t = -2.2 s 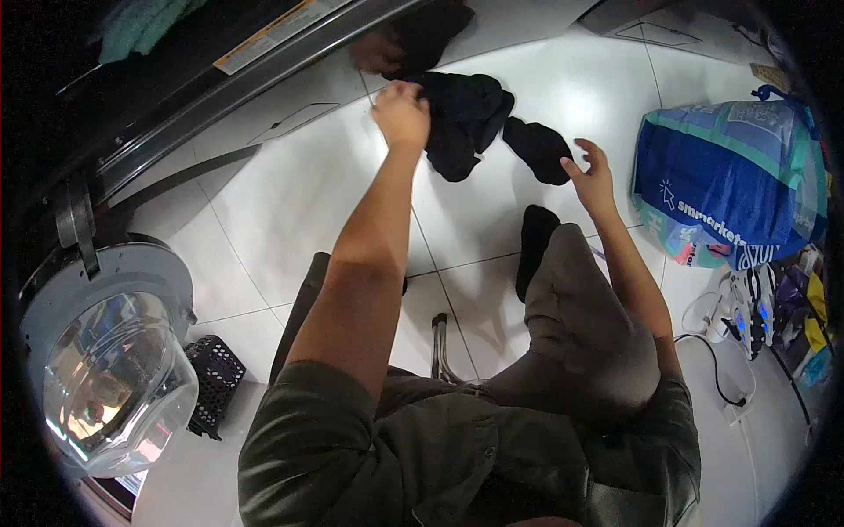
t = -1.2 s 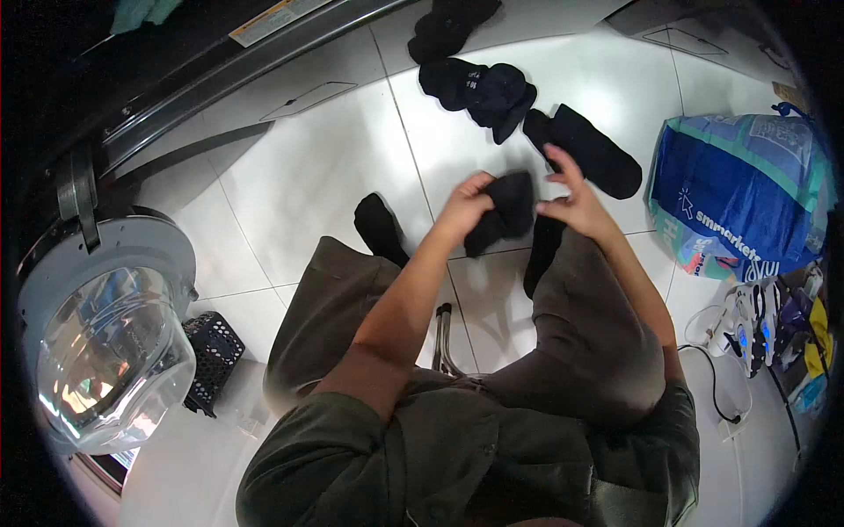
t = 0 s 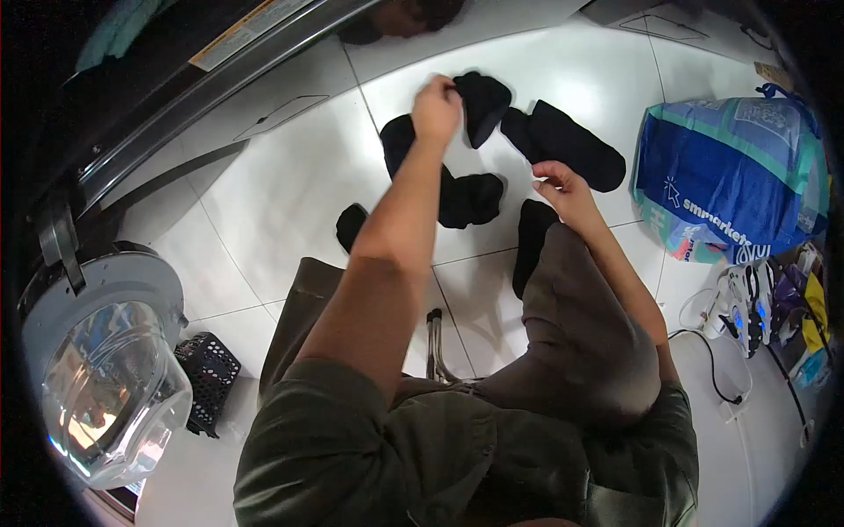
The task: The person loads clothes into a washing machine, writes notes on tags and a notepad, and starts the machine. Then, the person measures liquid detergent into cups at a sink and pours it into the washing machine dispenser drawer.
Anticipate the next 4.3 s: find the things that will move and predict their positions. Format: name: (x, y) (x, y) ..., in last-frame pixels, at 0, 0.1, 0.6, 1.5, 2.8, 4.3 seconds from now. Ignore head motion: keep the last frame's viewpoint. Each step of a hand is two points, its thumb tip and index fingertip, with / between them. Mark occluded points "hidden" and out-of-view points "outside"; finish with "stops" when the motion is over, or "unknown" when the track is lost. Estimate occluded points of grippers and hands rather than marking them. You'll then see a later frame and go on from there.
long black sock: (579, 145) (579, 145) (583, 150) (601, 115) (601, 115) (810, 312)
short black sock: (472, 199) (472, 199) (472, 199) (472, 199) (518, 133) hidden
long black sock: (481, 104) (458, 82) (440, 180) (416, 126) (416, 126) (294, 476)
left hand: (446, 92)/(444, 79) (424, 75)/(427, 65) (395, 149)/(393, 131) (444, 195)/(437, 186) (501, 170)/(521, 148) (247, 510)/(203, 431)
right hand: (536, 185)/(535, 171) (541, 177)/(541, 165) (556, 189)/(563, 155) (562, 190)/(559, 182) (576, 210)/(574, 199) unknown

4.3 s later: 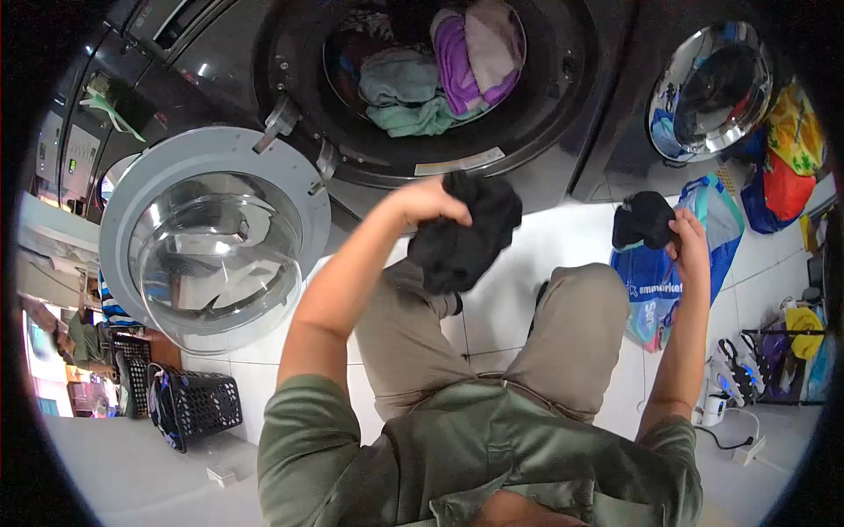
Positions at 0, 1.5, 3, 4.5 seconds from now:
blue shopping bag: (675, 263) (683, 251) (706, 37) (706, 37)
purple pen: hidden hidden (698, 61) outside
left hand: (464, 212)/(474, 194) (325, 42)/(331, 45) unknown
right hand: (672, 216)/(674, 217) (709, 244)/(724, 244) (733, 76)/(699, 70) outside

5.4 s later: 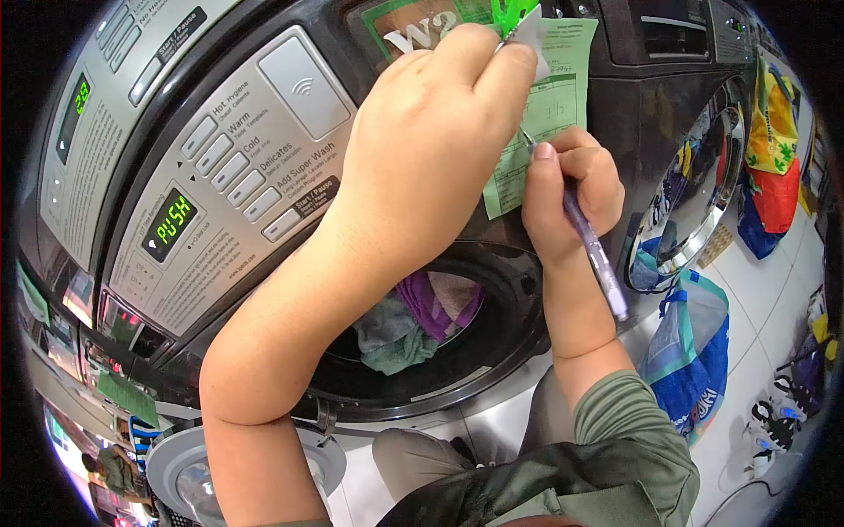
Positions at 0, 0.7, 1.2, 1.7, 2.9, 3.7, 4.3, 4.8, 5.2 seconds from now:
purple pen: (582, 227) (588, 225) (592, 221) (602, 219) (613, 211) (620, 207) (622, 203) (607, 215) (592, 232)
left hand: (496, 122)/(522, 61) (496, 123)/(523, 65) (501, 118)/(518, 79) (498, 115)/(513, 80) (494, 116)/(508, 94) (490, 119)/(505, 96) (495, 121)/(520, 96) (500, 125)/(533, 96) (500, 121)/(537, 92)
right hand: (538, 144)/(561, 162) (549, 143)/(569, 165) (559, 140)/(572, 165) (563, 139)/(577, 164) (576, 130)/(589, 157) (590, 132)/(598, 156) (593, 129)/(601, 151) (564, 139)/(581, 164) (552, 144)/(563, 169)

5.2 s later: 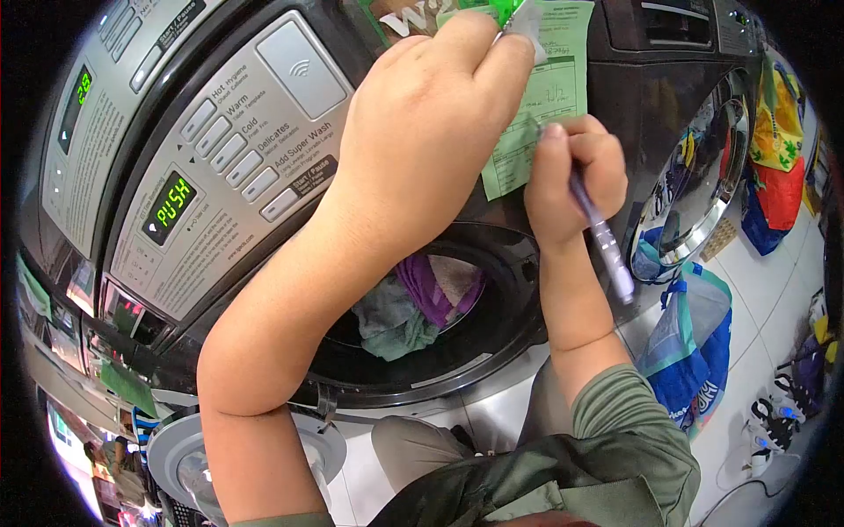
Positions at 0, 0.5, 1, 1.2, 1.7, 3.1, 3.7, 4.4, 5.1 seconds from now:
purple pen: (591, 213) (584, 198) (603, 201) (596, 209) (594, 207) (467, 361) (429, 326) (553, 436) (718, 491)
round washing machine door: (245, 464) (245, 464) (245, 464) (245, 464) (245, 464) (245, 464) (245, 464) (253, 452) outside
white paper tag with red writing: (531, 29) (530, 28) (530, 29) (530, 28) (530, 29) (531, 128) stops
left hand: (495, 99)/(531, 69) (503, 99)/(544, 69) (505, 101)/(555, 66) (506, 100)/(557, 65) (506, 99)/(566, 63) (401, 386)/(394, 384) (407, 360)/(404, 351) (136, 424)/(129, 409) outside
right hand: (550, 125)/(561, 149) (536, 115)/(560, 130) (550, 133)/(567, 149) (555, 133)/(572, 154) (552, 132)/(566, 154) (460, 371)/(464, 357) (430, 332)/(433, 328) (586, 422)/(562, 426) (747, 479)/(733, 485)

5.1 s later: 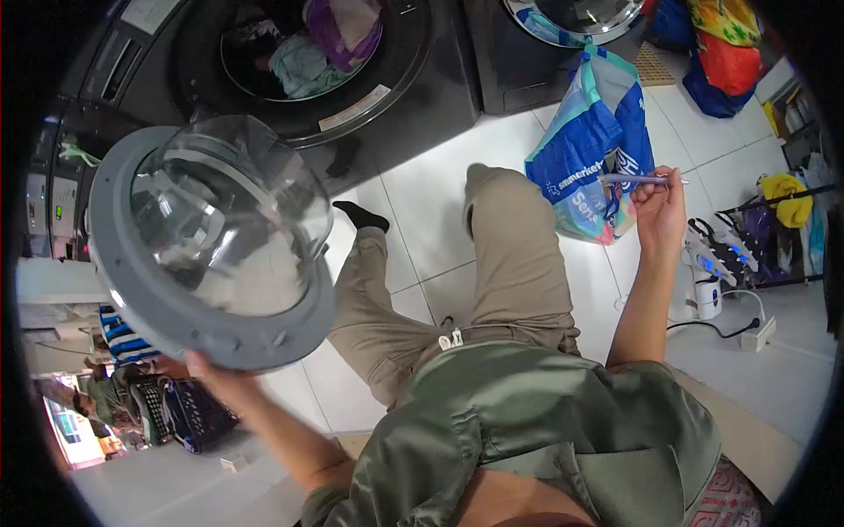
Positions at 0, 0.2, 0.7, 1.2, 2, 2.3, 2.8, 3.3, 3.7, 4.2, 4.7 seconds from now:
purple pen: (640, 179) (644, 197) (584, 355) (589, 370) (608, 368) (625, 348) (677, 269) (665, 259) (628, 232) (620, 256) (610, 240)
round washing machine door: (211, 245) (259, 168) (308, 53) (316, 58) stops
spiral notepad: hidden hidden (637, 376) (627, 379) (641, 378) (647, 374) (637, 243) (589, 219) (584, 219) (579, 217) (579, 208)
left hand: (189, 350)/(192, 320) (314, 225)/(298, 213) (397, 7)/(378, 12) outside/(370, 2) (404, 93)/(392, 98) (513, 117)/(510, 112) (620, 215)/(621, 215) (573, 194)/(577, 195) (564, 208)/(567, 194) (572, 208)/(572, 202) (574, 202)/(574, 200)
right hand: (677, 172)/(658, 171) (681, 193)/(664, 191) (604, 352)/(603, 351) (619, 373)/(608, 378) (633, 380)/(622, 385) (636, 379)/(635, 384) (668, 261)/(664, 264) (704, 253)/(678, 262) (679, 241)/(632, 226) (594, 229)/(605, 225) (589, 214)/(598, 212)

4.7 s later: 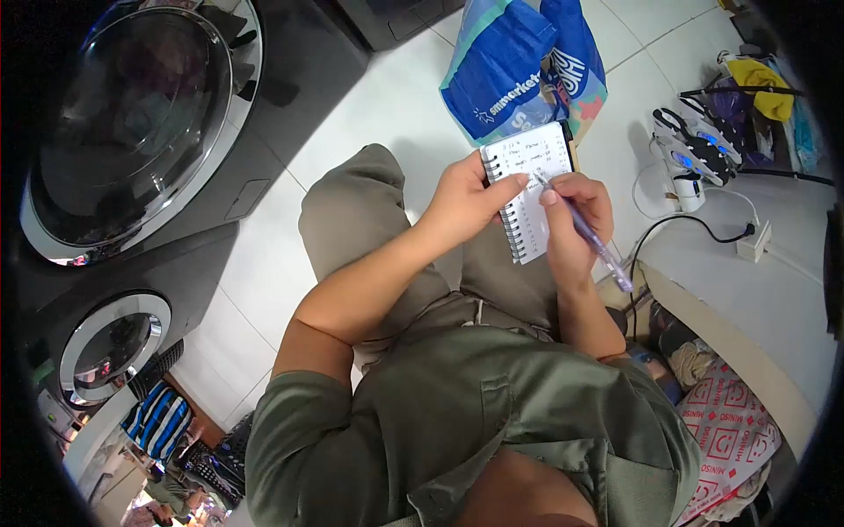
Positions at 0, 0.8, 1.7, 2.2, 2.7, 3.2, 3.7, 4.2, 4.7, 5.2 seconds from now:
purple pen: (587, 233) (581, 235) (589, 246) (576, 259) (577, 252) (578, 253) (583, 249) (585, 248) (583, 249) (599, 243)
right hand: (549, 196)/(562, 192) (543, 194)/(555, 189) (554, 202)/(570, 201) (540, 204)/(549, 215) (542, 200)/(552, 214) (542, 202)/(553, 215) (546, 199)/(557, 214) (549, 195)/(559, 213) (551, 196)/(560, 215) (564, 195)/(572, 210)

